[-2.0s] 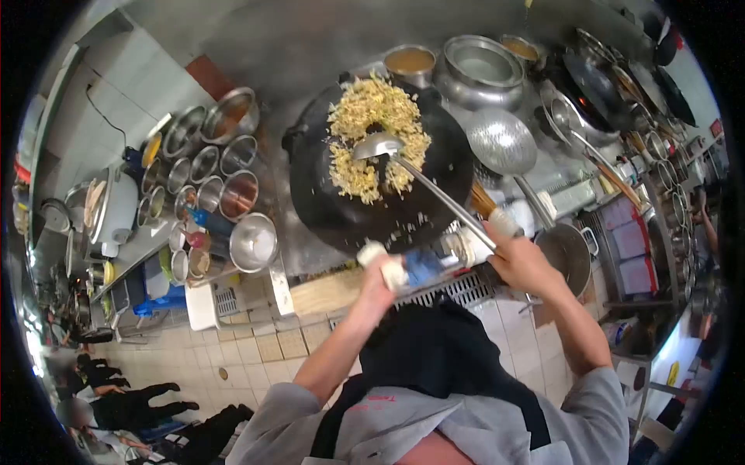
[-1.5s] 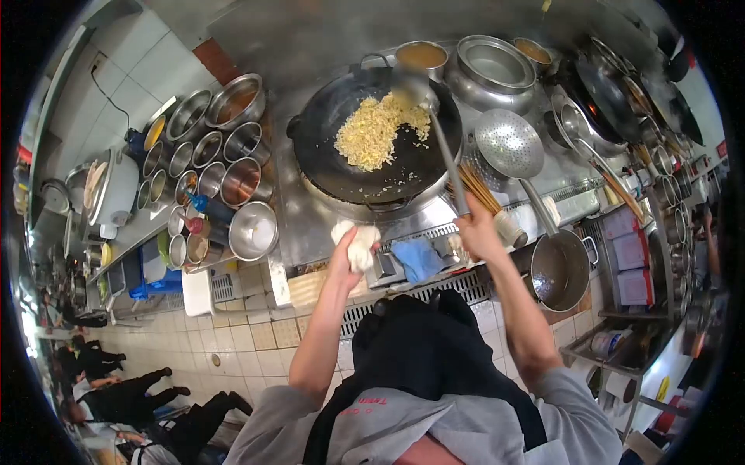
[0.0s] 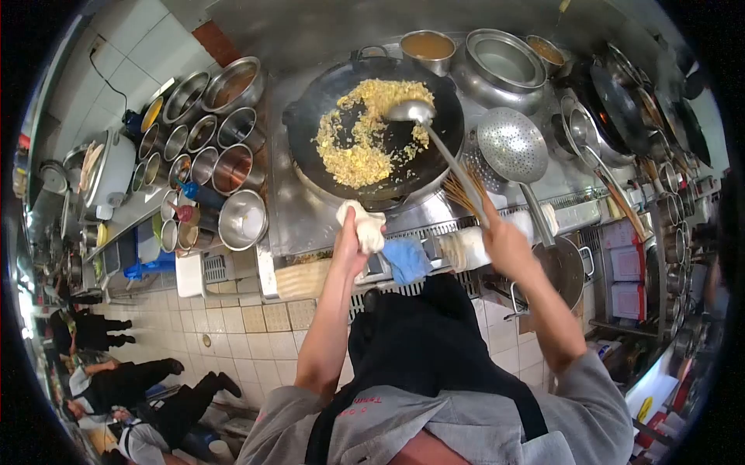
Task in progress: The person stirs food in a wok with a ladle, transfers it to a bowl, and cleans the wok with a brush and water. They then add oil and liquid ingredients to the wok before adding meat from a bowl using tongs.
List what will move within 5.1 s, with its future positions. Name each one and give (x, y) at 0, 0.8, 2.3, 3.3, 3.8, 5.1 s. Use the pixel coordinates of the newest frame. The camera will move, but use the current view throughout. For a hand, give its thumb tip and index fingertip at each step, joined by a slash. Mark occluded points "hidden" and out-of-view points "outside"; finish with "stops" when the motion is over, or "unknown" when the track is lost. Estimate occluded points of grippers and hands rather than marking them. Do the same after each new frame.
black wok: (375, 130) (387, 164) (374, 128) stops
steel ladle with wooden handle: (449, 160) (439, 197) (411, 167) (354, 124) (218, 111) (406, 167)
white cloth: (363, 226) (382, 284) (331, 310) (303, 323) (268, 342) (357, 206)
left hand: (353, 209)/(368, 211) (381, 264)/(385, 258) (330, 296)/(335, 292) (302, 315)/(308, 310) (264, 335)/(270, 331) (358, 185)/(366, 190)
right hand: (490, 234)/(489, 202) (494, 269)/(493, 235) (436, 232)/(433, 218) (395, 204)/(395, 168) (229, 116)/(233, 116) (439, 236)/(439, 206)

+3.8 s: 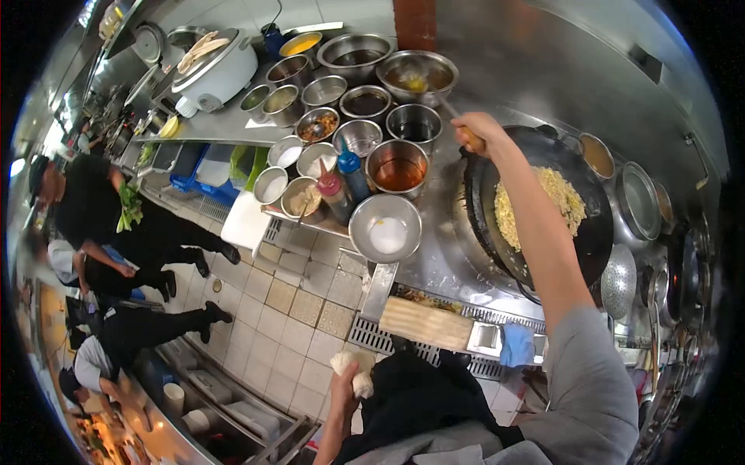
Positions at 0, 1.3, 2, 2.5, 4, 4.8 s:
black wok: (545, 212) (547, 217) (550, 260) (550, 251) (592, 342) outside
steel ladle with wooden handle: (443, 105) (579, 280) (611, 326) (600, 307) (521, 461) outside
white cloth: (355, 371) (518, 286) (515, 367) (514, 352) (530, 333) outside
left hand: (356, 363)/(359, 359) (530, 269)/(529, 275) (524, 361)/(523, 351) (524, 345)/(525, 340) (524, 356)/(516, 346) outside
right hand: (454, 119)/(457, 122) (569, 345)/(580, 321) (612, 391)/(620, 365) (599, 374)/(611, 347) outside/(482, 452) outside

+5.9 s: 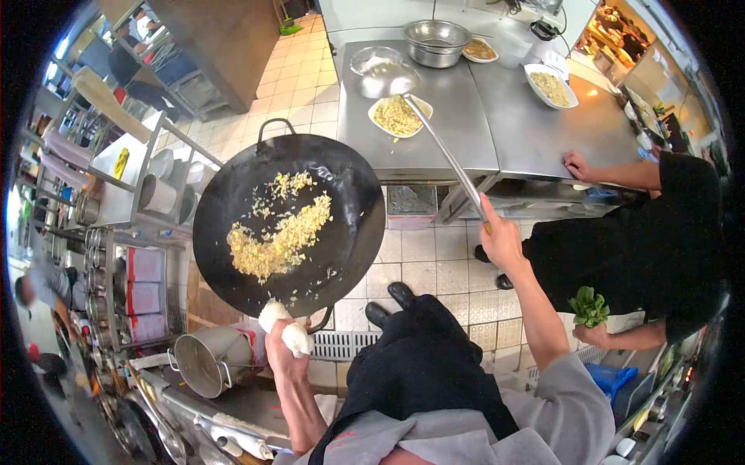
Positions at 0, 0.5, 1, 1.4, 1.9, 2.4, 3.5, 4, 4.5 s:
black wok: (289, 226) (295, 157) (319, 107) (308, 97) (316, 106) (321, 86) (314, 89) (270, 238) outside
steel ladle with wooden handle: (446, 151) (354, 186) (461, 146) (464, 146) (402, 122) (460, 144) (472, 134) (333, 233) (308, 234)
white cloth: (286, 328) (298, 260) (337, 179) (343, 158) (327, 182) (343, 150) (343, 155) (298, 331) outside
left hand: (286, 321)/(289, 319) (301, 250)/(294, 243) (339, 170)/(331, 164) (347, 150)/(327, 145) (331, 172)/(322, 168) (348, 139)/(329, 135) (346, 144)/(326, 141) (305, 315)/(295, 310) outside
right hand: (485, 227)/(485, 192) (418, 246)/(411, 211) (523, 176)/(513, 156) (520, 178)/(514, 157) (475, 160)/(466, 134) (517, 186)/(512, 163) (535, 169)/(526, 146) (449, 247)/(450, 242) (371, 262)/(376, 257)

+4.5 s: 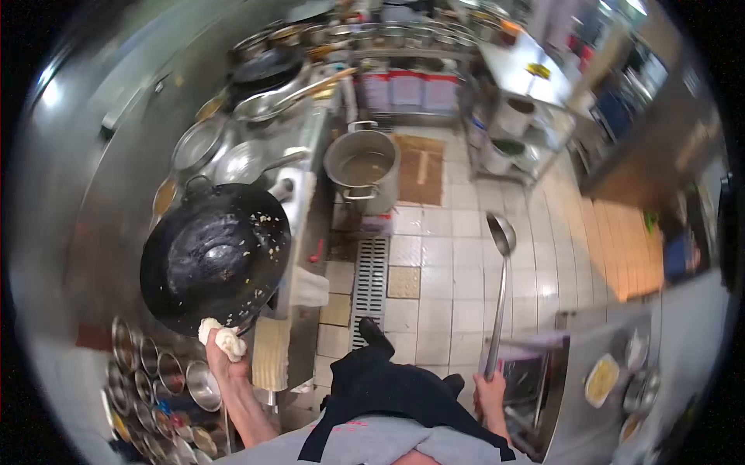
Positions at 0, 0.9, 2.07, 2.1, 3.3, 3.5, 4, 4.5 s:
black wok: (216, 258) (195, 262) stops
steel ladle with wooden handle: (501, 296) (192, 184) (284, 177) (286, 179) (290, 183) (290, 183) (277, 167) (218, 137)
white cloth: (222, 338) (226, 287) (353, 354) (350, 354) (347, 356) (353, 364) (355, 364) (387, 361)
left hand: (220, 326)/(220, 327) (218, 282)/(222, 281) (347, 353)/(345, 365) (347, 353)/(344, 366) (354, 344)/(349, 365) (360, 355)/(355, 372) (362, 353)/(356, 372) (389, 346)/(390, 368)
right hand: (475, 375)/(480, 379) (191, 197)/(196, 197) (306, 172)/(302, 163) (309, 174)/(305, 165) (337, 132)/(344, 137) (352, 164)/(359, 170) (303, 174)/(305, 172) (223, 133)/(225, 134)

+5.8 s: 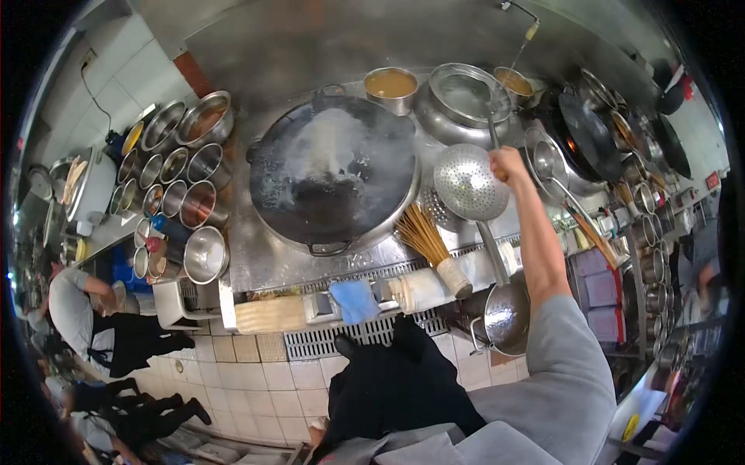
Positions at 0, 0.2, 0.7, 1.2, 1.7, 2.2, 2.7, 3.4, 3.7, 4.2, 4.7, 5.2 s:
steel ladle with wooden handle: (490, 124) (484, 129) (461, 208) (324, 233) (300, 249) (306, 261) (297, 250) (284, 258) (284, 258) (290, 260) (323, 242) (459, 243)
white cloth: (318, 424) (310, 416) (283, 384) (299, 292) (302, 319) (265, 305) (255, 298) (290, 327) (285, 330) (287, 338) (314, 349) (438, 299)
bamboo wok brush: (434, 250) (434, 250) (434, 250) (434, 250) (438, 253) (340, 192) (332, 170) (339, 204) (358, 183) (366, 176) (437, 193) (518, 217)
left hand: (325, 419)/(323, 424) (326, 423)/(322, 426) (283, 379)/(285, 373) (287, 287)/(314, 266) (310, 327)/(308, 299) (256, 302)/(279, 287) (247, 295)/(268, 281) (293, 348)/(287, 310) (283, 344)/(282, 311) (282, 349)/(283, 320) (328, 358)/(313, 326) (441, 308)/(436, 277)
right hand: (494, 150)/(493, 154) (500, 153)/(499, 157) (501, 274)/(480, 254) (349, 291)/(346, 278) (451, 280)/(450, 280) (369, 202)/(357, 185) (349, 186)/(347, 180) (372, 233)/(367, 210) (387, 219)/(387, 197) (389, 191)/(395, 180) (460, 236)/(464, 224) (505, 268)/(520, 252)

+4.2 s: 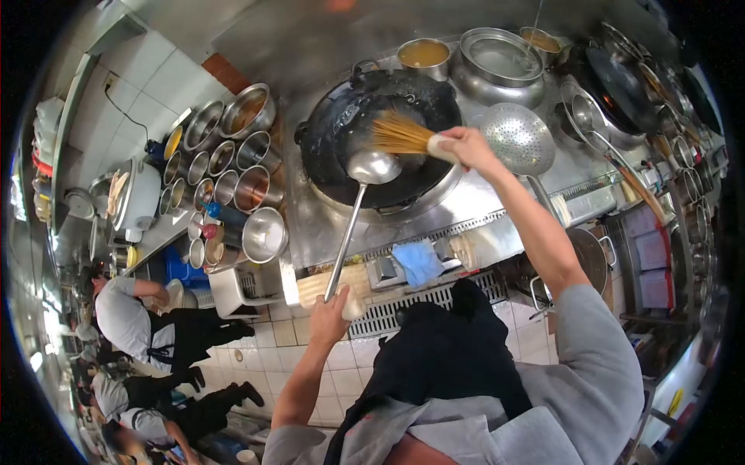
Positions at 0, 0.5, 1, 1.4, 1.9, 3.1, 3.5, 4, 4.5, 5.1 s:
black wok: (381, 139) (381, 139) (381, 139) (381, 139) (381, 139) (380, 144) (379, 144) (372, 155) (360, 125) (353, 157)
steel ladle with wooden handle: (350, 227) (384, 202) (514, 195) (512, 215) stops
white cloth: (352, 305) (381, 309) (500, 251) (410, 287) (343, 327) (386, 231) (378, 222) (372, 238) (353, 208) (344, 238)
bamboo wok brush: (417, 138) (487, 146) (566, 162) (355, 142) (379, 102) (451, 139) (465, 151) (450, 182) (391, 186) (503, 181)
left hand: (347, 316)/(348, 286) (395, 317)/(380, 286) (503, 259)/(495, 229) (415, 288)/(409, 264) (347, 326)/(340, 308) (372, 216)/(392, 217) (355, 209)/(384, 209) (374, 227)/(373, 224) (360, 209)/(343, 195) (350, 235)/(337, 221)
right hand: (442, 146)/(445, 136) (515, 182)/(516, 172) (560, 210)/(572, 196) (371, 149)/(376, 136) (382, 108)/(394, 99) (479, 167)/(486, 149) (492, 189)/(495, 174) (488, 224)/(488, 207) (428, 220)/(432, 198) (520, 214)/(526, 199)

